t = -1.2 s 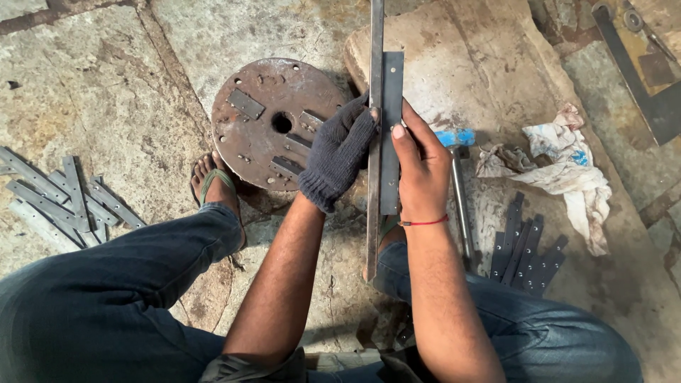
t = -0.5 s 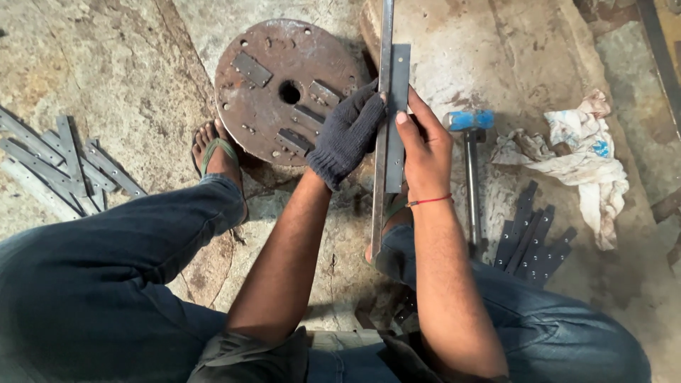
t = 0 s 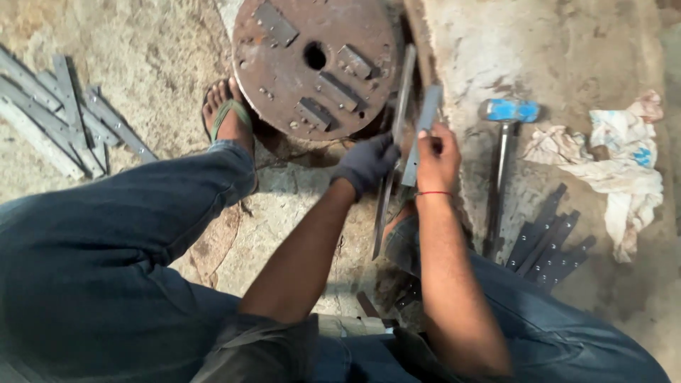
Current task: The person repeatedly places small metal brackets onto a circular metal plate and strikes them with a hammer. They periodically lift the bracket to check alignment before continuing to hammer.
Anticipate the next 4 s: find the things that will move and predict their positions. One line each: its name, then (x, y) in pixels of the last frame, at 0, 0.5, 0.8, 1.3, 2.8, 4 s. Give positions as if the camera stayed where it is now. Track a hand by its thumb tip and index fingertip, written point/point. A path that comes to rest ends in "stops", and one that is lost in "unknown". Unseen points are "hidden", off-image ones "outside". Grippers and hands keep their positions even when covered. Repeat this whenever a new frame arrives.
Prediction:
long straight steel bar: (395, 151) (350, 183) stops
flat gray metal bracket with holes: (422, 135) (354, 120) (318, 98) (329, 94) (331, 95) (334, 103)
blue-headed hammer with steel handle: (500, 168) (500, 168) (500, 168) (500, 168) (366, 134) (370, 130)
left hand: (399, 147)/(395, 144) (333, 165)/(330, 163) (301, 119)/(281, 103) (304, 111)/(301, 113) (315, 122)/(313, 124) (310, 129)/(311, 133)
right hand: (418, 133)/(426, 122) (364, 122)/(358, 115) (338, 95)/(328, 91) (471, 140)/(509, 136) (348, 146)/(362, 160) (358, 136)/(368, 145)

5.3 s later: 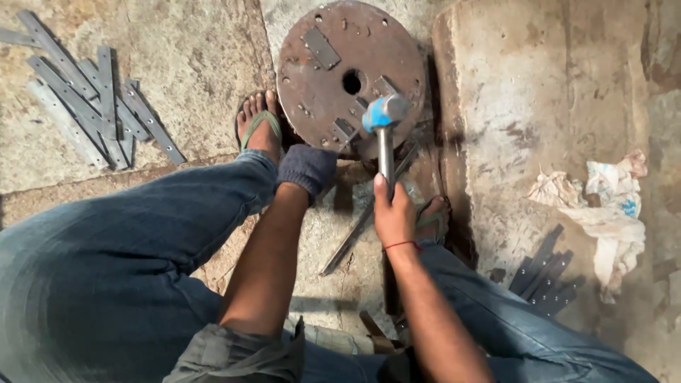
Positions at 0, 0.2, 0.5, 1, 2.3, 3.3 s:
flat gray metal bracket with holes: (355, 133) (358, 132) (356, 138) (351, 137) (361, 114) (356, 115)
blue-headed hammer with steel handle: (387, 179) (409, 166) (387, 184) (378, 188) (409, 157) (412, 164)
left hand: (329, 159)/(328, 160) (330, 162)/(327, 164) (328, 160)/(325, 160) (335, 150)/(333, 151) (342, 145)/(339, 144) (343, 155)/(336, 156)
right hand: (377, 177)/(383, 193) (392, 174)/(390, 190) (375, 181)/(382, 195) (373, 185)/(378, 198) (395, 167)/(388, 184) (404, 156)/(405, 174)

